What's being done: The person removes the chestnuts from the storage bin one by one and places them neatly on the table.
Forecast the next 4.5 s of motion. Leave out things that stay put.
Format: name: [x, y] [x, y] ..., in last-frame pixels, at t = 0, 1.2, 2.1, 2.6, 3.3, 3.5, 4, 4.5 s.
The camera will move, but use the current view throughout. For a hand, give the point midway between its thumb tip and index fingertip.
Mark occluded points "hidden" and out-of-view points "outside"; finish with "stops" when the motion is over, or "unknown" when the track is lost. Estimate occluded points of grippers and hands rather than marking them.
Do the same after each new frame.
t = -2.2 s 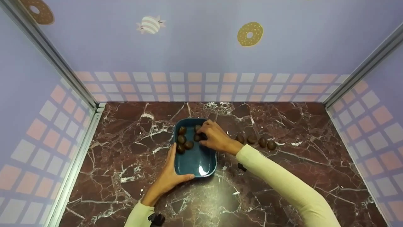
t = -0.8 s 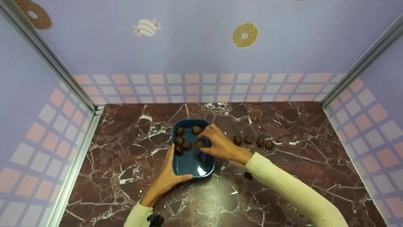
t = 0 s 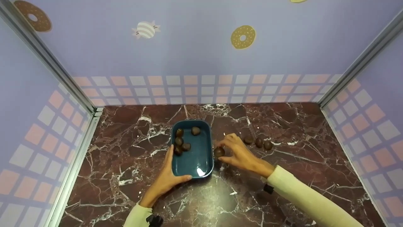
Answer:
brown chestnut: [219, 152] [240, 157] [239, 154] [239, 154] hidden hidden hidden hidden
right hand: [216, 150] [238, 156] [237, 153] [236, 151] [227, 143] [221, 141] [209, 139] [198, 134]

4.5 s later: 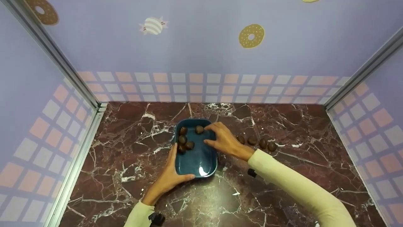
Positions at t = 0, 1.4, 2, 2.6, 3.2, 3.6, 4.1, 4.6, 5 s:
brown chestnut: [200, 130] [198, 137] [199, 142] [205, 145] [224, 146] [242, 143] [256, 145] [258, 152] [255, 153]
right hand: [202, 133] [195, 136] [196, 141] [201, 144] [219, 145] [236, 142] [252, 143] [254, 150] [252, 151]

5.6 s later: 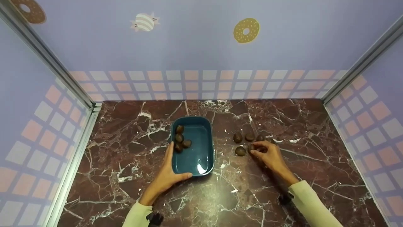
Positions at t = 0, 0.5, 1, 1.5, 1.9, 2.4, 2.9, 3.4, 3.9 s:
right hand: [250, 145] [251, 143] [241, 141] [223, 139] [207, 139] [195, 140] [188, 141] [184, 142] [185, 144]

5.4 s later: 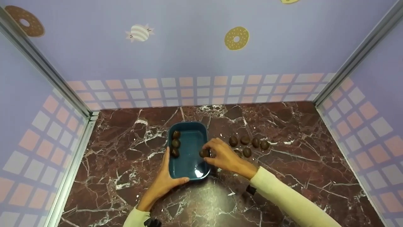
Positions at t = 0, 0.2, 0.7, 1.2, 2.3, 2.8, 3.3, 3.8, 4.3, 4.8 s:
brown chestnut: [204, 153] [208, 154] [223, 153] [246, 153] [257, 154] [257, 153] hidden hidden hidden [257, 154]
right hand: [202, 151] [205, 152] [220, 153] [243, 151] [255, 152] [254, 152] [251, 146] [232, 144] [215, 142] [201, 146]

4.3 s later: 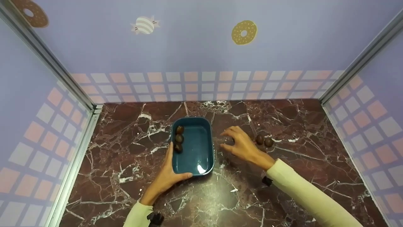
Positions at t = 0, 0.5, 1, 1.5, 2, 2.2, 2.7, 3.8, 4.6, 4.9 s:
brown chestnut: [178, 148] [178, 148] [178, 148] [178, 148] [178, 148] [179, 147] [178, 147] [189, 148] [224, 150] [238, 150]
right hand: [219, 138] [205, 141] [192, 145] [182, 147] [178, 147] [178, 147] [177, 148] [186, 147] [220, 149] [235, 149]

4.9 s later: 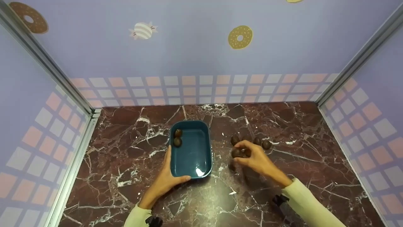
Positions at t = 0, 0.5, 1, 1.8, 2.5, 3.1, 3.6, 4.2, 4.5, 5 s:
brown chestnut: [236, 153] [256, 153] [269, 154] [270, 154] [269, 153] [268, 155] [269, 155] hidden hidden hidden
right hand: [232, 151] [252, 152] [265, 151] [268, 151] [268, 150] [269, 150] [271, 148] [252, 139] [237, 138] [221, 137]

